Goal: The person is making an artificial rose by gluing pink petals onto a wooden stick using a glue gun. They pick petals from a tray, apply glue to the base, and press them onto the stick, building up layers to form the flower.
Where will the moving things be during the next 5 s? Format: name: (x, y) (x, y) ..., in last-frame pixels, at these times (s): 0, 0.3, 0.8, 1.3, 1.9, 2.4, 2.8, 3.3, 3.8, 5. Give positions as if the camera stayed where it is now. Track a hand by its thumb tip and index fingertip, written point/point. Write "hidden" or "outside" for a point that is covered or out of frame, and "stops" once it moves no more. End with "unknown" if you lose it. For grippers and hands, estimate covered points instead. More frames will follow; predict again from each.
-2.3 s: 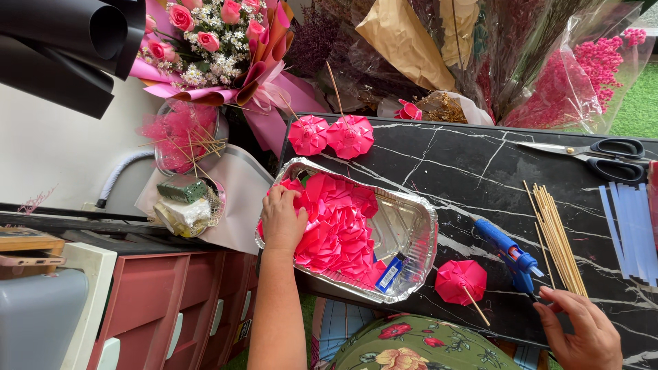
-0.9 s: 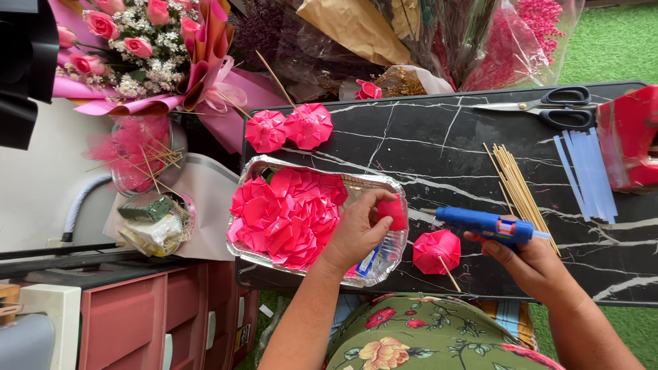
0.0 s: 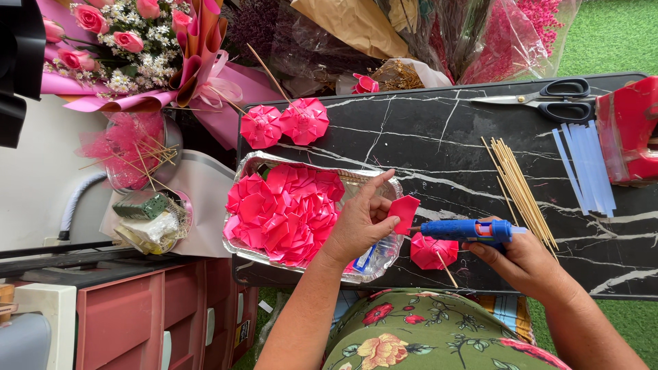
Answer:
blue glue gun: (468, 230) (471, 224) (478, 217) (481, 202) stops
pink artificial rose on a wooden stick: (434, 250) (434, 250) (434, 250) (434, 250) (434, 250) (438, 255) (435, 254) (434, 253) (432, 252) (411, 238)
pink ribbon petal: (403, 214) (404, 216) (405, 219) (399, 214) (359, 205) (411, 250) hidden hidden hidden hidden
left hand: (398, 220)/(394, 170) (399, 223)/(396, 173) (399, 225)/(398, 177) (396, 221)/(392, 180) (357, 214)/(352, 204) (404, 254)/(406, 249) (416, 268)/(423, 262) (416, 269)/(422, 262) (415, 268)/(417, 250) (423, 261)/(410, 247)
right hand: (474, 250)/(472, 250) (477, 243)/(467, 239) (482, 234)/(472, 233) (481, 219)/(479, 207) (451, 274)/(455, 247) (459, 255)/(452, 251) (459, 256)/(449, 251) (459, 255)/(449, 248) (456, 256)/(446, 250) (436, 253)/(424, 249)

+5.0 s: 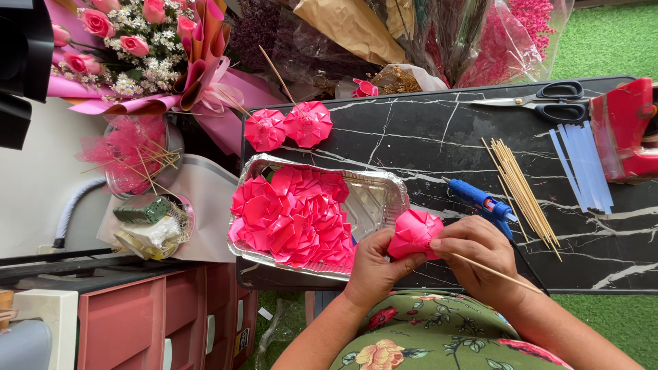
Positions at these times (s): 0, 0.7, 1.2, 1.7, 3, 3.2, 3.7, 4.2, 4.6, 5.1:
blue glue gun: (483, 201) (483, 201) (483, 201) (483, 201) (486, 204) (478, 218) (474, 225) (475, 226) (480, 214) (485, 203)
pink artificial rose on a wooden stick: (416, 235) (432, 248) (436, 253) (442, 254) stops
pink ribbon petal: hidden hidden hidden hidden (381, 216) (398, 208) (407, 208) (408, 208) (413, 213) (416, 217)
left hand: (428, 258)/(415, 245) (383, 238)/(383, 228) (306, 199)/(300, 190) (293, 191)/(292, 186) (384, 221)/(386, 199) (398, 220)/(403, 191) (409, 223)/(414, 192) (410, 223)/(415, 192) (412, 228)/(422, 198) (416, 231)/(421, 200)
right hand: (442, 248)/(430, 245) (460, 257)/(449, 249) (446, 258)/(444, 248) (484, 298)/(495, 249) (481, 222)/(481, 222) (480, 238)/(465, 228) (477, 245)/(470, 244) (476, 245)/(472, 240) (478, 234)/(476, 234) (483, 221)/(486, 222)

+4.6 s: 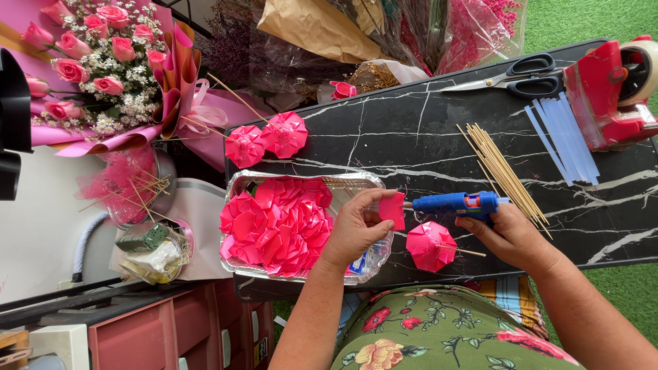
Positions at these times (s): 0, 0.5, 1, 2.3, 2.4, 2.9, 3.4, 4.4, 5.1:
blue glue gun: (456, 205) (461, 192) stops
pink artificial rose on a wooden stick: (431, 246) (431, 246) (431, 246) (419, 244) (420, 242) (420, 240) (416, 242) (406, 238) (472, 242)
pink ribbon petal: (392, 211) (395, 215) (347, 211) hidden hidden hidden hidden hidden hidden
left hand: (392, 226)/(398, 195) (397, 228)/(399, 197) (344, 213)/(346, 193) (407, 266)/(413, 260) (408, 265)/(414, 259) (408, 262)/(414, 257) (414, 257)/(401, 232) (416, 259)/(402, 245) (341, 228)/(342, 227)
right hand: (463, 223)/(462, 223) (466, 210)/(470, 210) (488, 222)/(517, 191) (439, 246)/(428, 241) (440, 245)/(428, 240) (442, 244)/(429, 239) (438, 252)/(424, 246) (426, 249)/(417, 248) (503, 216)/(491, 213)

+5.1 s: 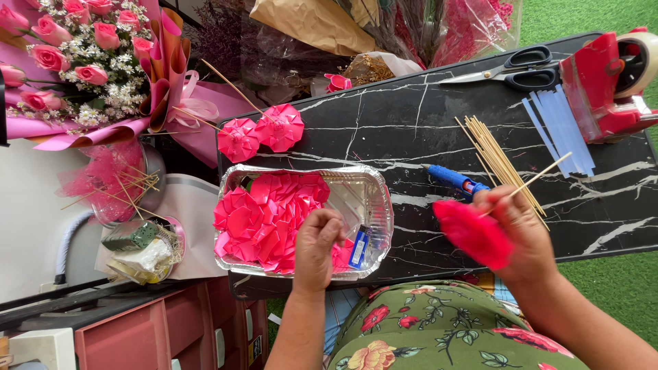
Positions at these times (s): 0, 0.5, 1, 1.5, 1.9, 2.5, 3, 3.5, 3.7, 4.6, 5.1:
blue glue gun: (460, 182) (460, 182) (460, 182) (460, 182) (460, 182) (460, 182) (460, 182) (460, 182) (460, 182) (460, 189) (488, 193)
pink artificial rose on a wooden stick: (474, 234) (487, 234) (430, 239) stops
pink ribbon petal: hidden hidden hidden hidden (319, 217) (427, 265) (442, 280) (450, 278) (445, 270) (402, 214) (410, 198)
left hand: (339, 223)/(339, 222) (307, 229)/(313, 220) (306, 210)/(299, 201) (295, 209)/(294, 209) (315, 219)/(305, 198) (417, 260)/(419, 238) (425, 258)/(431, 249) (435, 263)/(429, 254) (438, 264)/(431, 253) (383, 211)/(380, 208) (392, 199)/(391, 197)
right hand: (503, 209)/(490, 205) (515, 199)/(503, 199) (433, 245)/(428, 234) (462, 268)/(461, 225) (470, 250)/(469, 221) (436, 261)/(435, 244) (444, 259)/(436, 259) (457, 263)/(439, 245) (444, 262)/(441, 247) (461, 214)/(473, 187) (491, 214)/(474, 200)

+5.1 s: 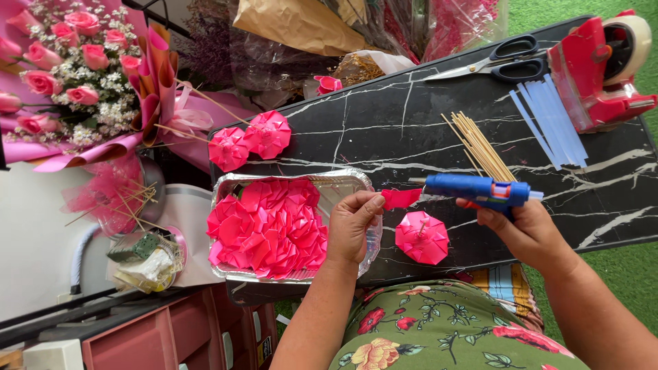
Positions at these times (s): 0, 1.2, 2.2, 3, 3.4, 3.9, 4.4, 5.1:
blue glue gun: (478, 191) (480, 200) (458, 183) stops
pink ribbon petal: (400, 198) (404, 200) (391, 215) (388, 217) (384, 213) (381, 213) (381, 209) (349, 195)
left hand: (382, 200)/(381, 198) (386, 200)/(386, 196) (375, 200)/(370, 196) (375, 208)/(367, 194) (367, 204)/(367, 195) (368, 207)/(360, 194) (369, 210)/(365, 194) (338, 192)/(334, 185)
right hand: (481, 212)/(465, 198) (482, 220)/(469, 207) (484, 202)/(491, 169) (486, 205)/(492, 176) (488, 203)/(493, 175) (461, 215)/(471, 176) (451, 209)/(461, 173) (459, 217)/(472, 177)

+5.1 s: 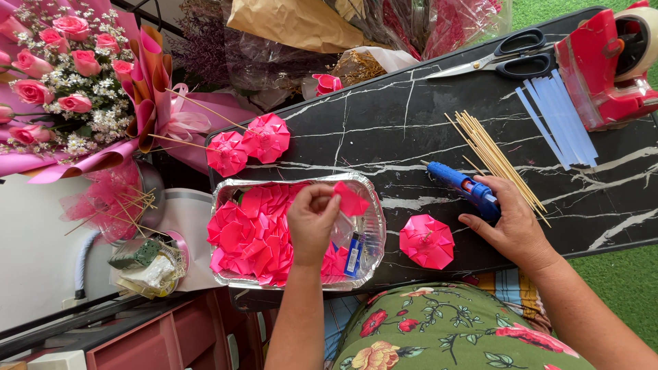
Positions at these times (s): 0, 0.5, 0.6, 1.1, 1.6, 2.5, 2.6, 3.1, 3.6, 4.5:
blue glue gun: (464, 185) (464, 185) (464, 185) (464, 185) (464, 185) (466, 186) (465, 192) (464, 198) (456, 202) (469, 184)
pink ribbon petal: (351, 199) (333, 142) stops
pink ribbon petal: hidden hidden hidden hidden hidden (359, 201) (368, 193) (382, 182) (387, 182) (397, 192)
left hand: (340, 197)/(335, 189) (327, 137)/(322, 133) (324, 145)/(317, 138) (318, 246)/(308, 243) (298, 239)/(302, 239) (363, 215)/(363, 192) (372, 203)/(371, 179) (386, 195)/(383, 165) (390, 196)/(388, 161) (401, 206)/(396, 170)
right hand: (464, 219)/(477, 177) (465, 218)/(477, 179) (465, 217)/(477, 178) (465, 216)/(473, 182) (465, 216)/(474, 185) (465, 204)/(462, 197) (466, 210)/(456, 197) (467, 213)/(459, 202) (461, 214)/(456, 212) (468, 200)/(466, 196)

